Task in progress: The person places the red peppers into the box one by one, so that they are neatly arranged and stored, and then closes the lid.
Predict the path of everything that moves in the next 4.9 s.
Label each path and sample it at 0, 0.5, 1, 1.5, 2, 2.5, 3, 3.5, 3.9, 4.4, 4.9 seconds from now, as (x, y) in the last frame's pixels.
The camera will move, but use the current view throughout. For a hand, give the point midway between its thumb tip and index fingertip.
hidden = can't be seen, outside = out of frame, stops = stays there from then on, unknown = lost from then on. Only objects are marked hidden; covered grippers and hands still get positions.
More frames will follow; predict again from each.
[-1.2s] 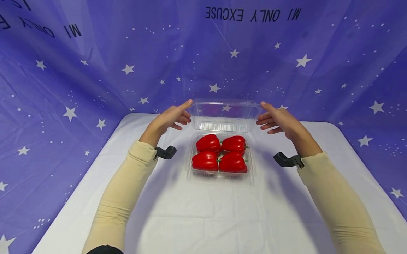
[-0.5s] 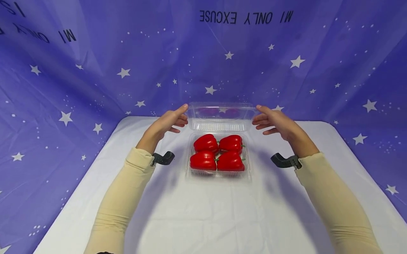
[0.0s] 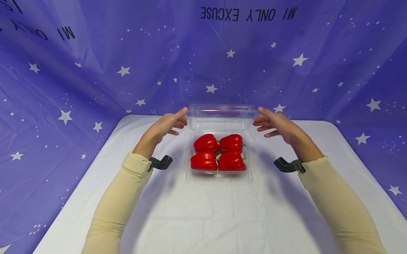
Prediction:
clear plastic clamshell box lid: (221, 114) (221, 116) (221, 118) (221, 123) (221, 128) (221, 134) (220, 138) (219, 140) (220, 142) (219, 146) (219, 146)
left hand: (186, 115) (185, 118) (186, 124) (185, 131) (185, 136) (185, 142) (186, 147) (185, 148) (186, 152) (187, 157) (187, 157)
right hand: (255, 115) (255, 121) (255, 126) (256, 133) (255, 136) (255, 143) (254, 147) (252, 151) (252, 154) (252, 157) (250, 159)

